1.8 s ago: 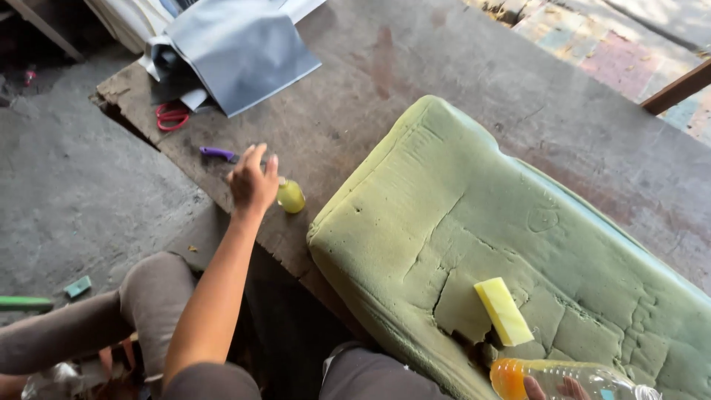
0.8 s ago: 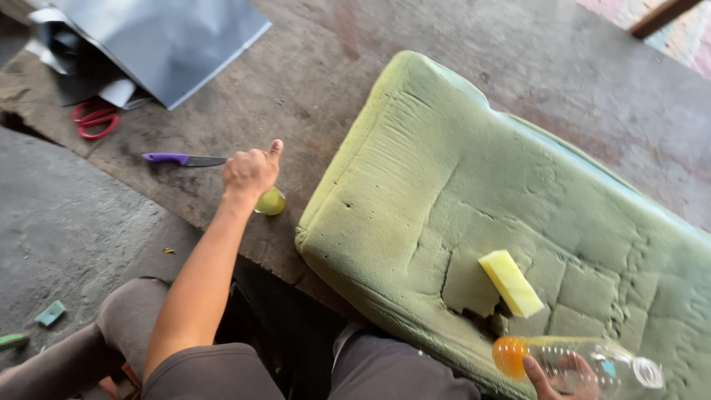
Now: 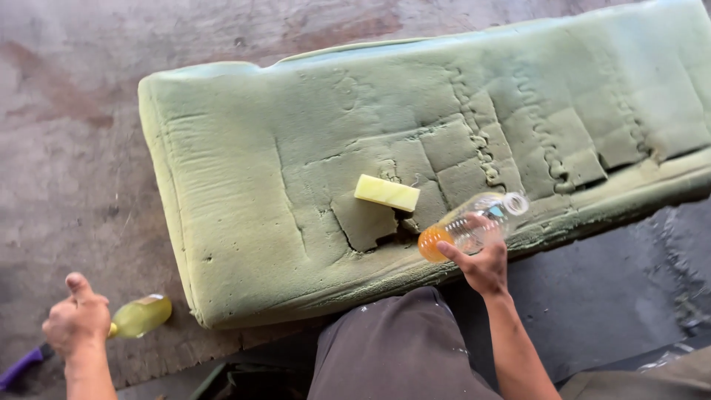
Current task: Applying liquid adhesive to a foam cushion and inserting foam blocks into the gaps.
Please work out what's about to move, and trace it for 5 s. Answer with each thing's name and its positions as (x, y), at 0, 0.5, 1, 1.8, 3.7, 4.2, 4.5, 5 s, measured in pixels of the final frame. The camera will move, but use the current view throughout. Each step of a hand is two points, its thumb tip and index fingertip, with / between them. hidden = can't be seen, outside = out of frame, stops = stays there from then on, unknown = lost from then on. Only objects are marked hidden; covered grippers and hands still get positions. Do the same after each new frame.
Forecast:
large clear plastic bottle of amber adhesive: (471, 227) (418, 242) (407, 233) (454, 246) (422, 244) (456, 251) (459, 262) (333, 275)
white bottle cap: hidden hidden (473, 230) (478, 203) hidden (515, 210) (515, 225) (293, 228)
left hand: (69, 272)/(108, 299) (365, 293)/(337, 237) (430, 272)/(385, 226) (458, 290)/(419, 252) (412, 283)/(412, 242) (449, 305)/(426, 241) (452, 309)/(431, 250) (375, 306)/(328, 286)
right hand: (442, 243)/(464, 219) (404, 273)/(410, 230) (479, 231)/(458, 210) (481, 197)/(468, 184) unknown

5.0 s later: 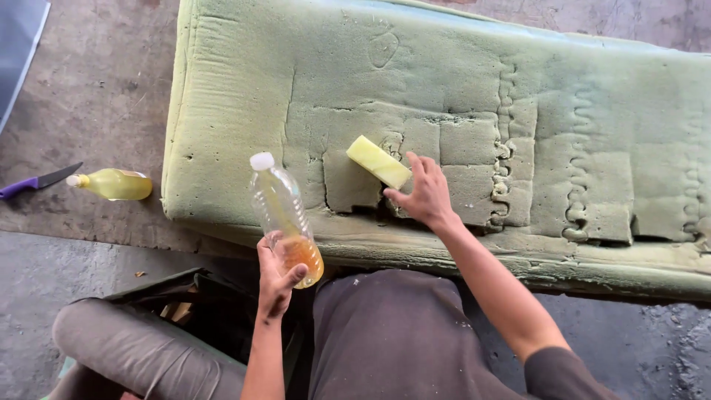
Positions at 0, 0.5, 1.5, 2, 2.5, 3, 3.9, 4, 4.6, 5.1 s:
large clear plastic bottle of amber adhesive: (284, 221) (288, 195) (472, 180) (484, 184) (503, 207) (500, 225) (468, 156) (478, 154) (508, 129) (635, 80)
white bottle cap: (262, 162) (280, 133) (497, 118) (480, 115) (503, 150) (504, 172) (513, 163) (520, 167) (550, 177) (661, 141)
yellow foam block: (379, 162) (419, 99) (427, 118) stops
left hand: (306, 264)/(279, 231) (295, 242)/(281, 208) (461, 235)/(442, 197) (499, 246)/(485, 206) (524, 263)/(488, 224) (517, 275)/(474, 258) (432, 136)/(424, 134) (455, 115)/(426, 124) (524, 101)/(468, 91) (675, 69)/(607, 14)
right hand: (384, 193)/(408, 153) (416, 146)/(465, 114) (581, 275)/(593, 271) (543, 218)/(552, 201) (531, 172)/(519, 163) (510, 166)/(523, 152) (532, 179)/(538, 165) (533, 185)/(545, 169) (531, 185)/(536, 168) (529, 185)/(534, 166)

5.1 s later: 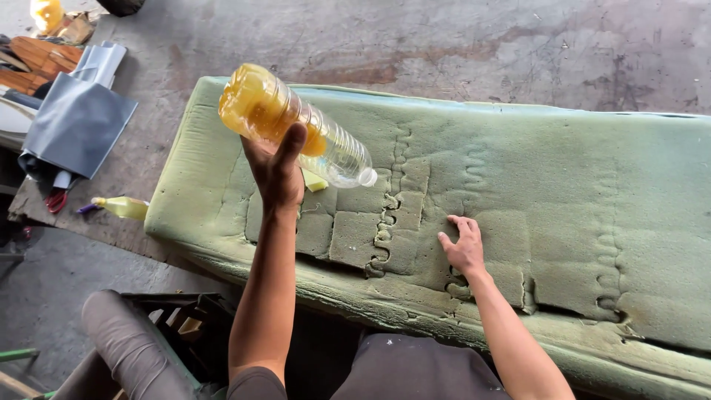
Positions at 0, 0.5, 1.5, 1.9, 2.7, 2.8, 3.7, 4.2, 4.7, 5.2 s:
large clear plastic bottle of amber adhesive: (298, 129) (273, 113) (340, 181) (347, 180) (350, 179) (347, 179) (355, 177) (356, 174) (359, 169) (357, 188)
white bottle cap: (368, 177) (342, 179) (390, 200) (398, 202) (400, 207) (398, 206) (405, 205) stops
left hand: (305, 121)/(250, 90) (287, 118)/(225, 70) (333, 168)/(339, 166) (346, 174)/(345, 175) (356, 179)/(347, 178) (350, 179)/(342, 178) (369, 173)/(334, 182) (372, 178)/(343, 170) (381, 175)/(350, 158) (362, 185)/(348, 187)
right hand: (440, 235)/(449, 218) (440, 235)/(448, 219) (422, 222)/(442, 215) (434, 219)/(438, 219) (433, 220)/(434, 217) stops

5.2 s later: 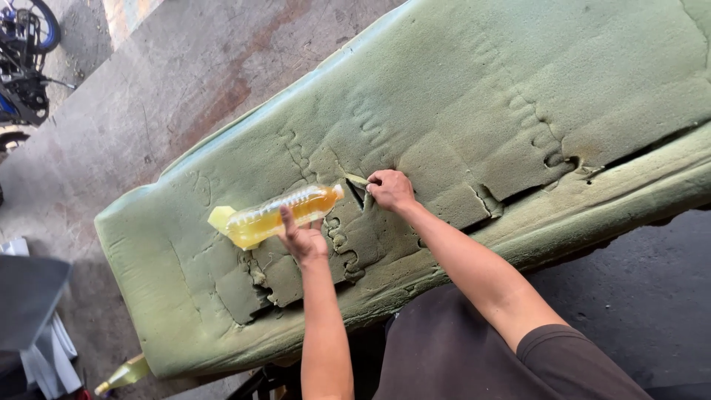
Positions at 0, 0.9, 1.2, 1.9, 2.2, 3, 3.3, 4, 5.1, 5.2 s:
large clear plastic bottle of amber adhesive: (283, 214) (311, 215) (311, 204) (307, 193) (302, 197) (272, 241) (294, 261) (271, 262) (262, 252) (261, 252)
white bottle cap: (338, 191) (360, 195) hidden hidden hidden (311, 204) (313, 224) (294, 228) (280, 230) (279, 231)
left hand: (282, 212)/(278, 217) (320, 194)/(284, 209) (337, 197)/(304, 207) (337, 186)/(297, 188) (327, 189)/(290, 195) (249, 237)/(271, 223) (266, 275)/(298, 251) (240, 276)/(278, 248) (228, 261)/(273, 243) (228, 262)/(272, 244)
right hand: (368, 187)/(367, 183) (368, 186)/(367, 179) (369, 184)/(365, 179) (367, 186)/(364, 182) (367, 187)/(365, 182) (363, 194)/(366, 180) (362, 229)/(366, 210) (352, 228)/(362, 209) (355, 216)/(366, 199) (355, 217)/(367, 199)

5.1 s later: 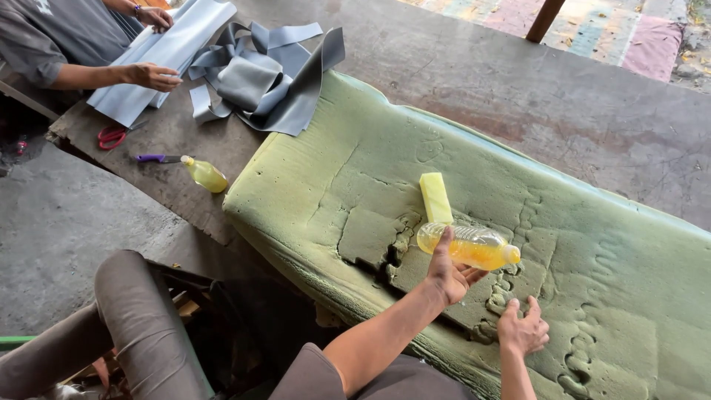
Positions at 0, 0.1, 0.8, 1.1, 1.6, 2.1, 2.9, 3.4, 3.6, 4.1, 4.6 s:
large clear plastic bottle of amber adhesive: (467, 247) (467, 247) (469, 242) (480, 238) (498, 230) (549, 226) (550, 228) (568, 223) (564, 231) (549, 234) (322, 220)
white bottle cap: (513, 254) (512, 255) (513, 261) (516, 256) (540, 260) (549, 284) (553, 284) (549, 271) (546, 281) (571, 263) hidden
left hand: (449, 225)/(465, 248) (449, 226)/(465, 248) (455, 219)/(471, 241) (467, 216)/(475, 244) (496, 211)/(487, 232) (583, 237)/(533, 208) (580, 238)/(533, 216) (586, 244)/(556, 207) (585, 252)/(553, 215) (556, 211)/(536, 225) (293, 206)/(310, 202)
right hand: (519, 300)/(533, 298) (519, 300)/(534, 298) (510, 299)/(523, 296) (507, 296)/(516, 294) (509, 294)/(510, 294) (497, 296)/(498, 294) (496, 300)/(506, 294) (491, 306)/(506, 295) (487, 307)/(504, 295) (488, 368)/(493, 353) (495, 372)/(498, 360)

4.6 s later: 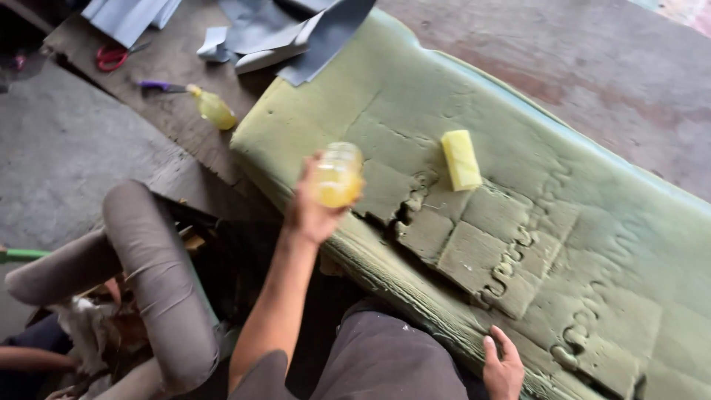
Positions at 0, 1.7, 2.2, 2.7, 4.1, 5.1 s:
large clear plastic bottle of amber adhesive: (338, 176) (201, 104) (190, 126) (192, 128) (283, 154) (283, 154)
white bottle cap: hidden (186, 74) (164, 115) (163, 112) hidden (301, 145)
left hand: (309, 158)/(327, 155) (225, 143)/(205, 140) (223, 155)/(203, 153) (224, 163)/(203, 160) (524, 256)/(531, 245) (540, 253)/(537, 258)

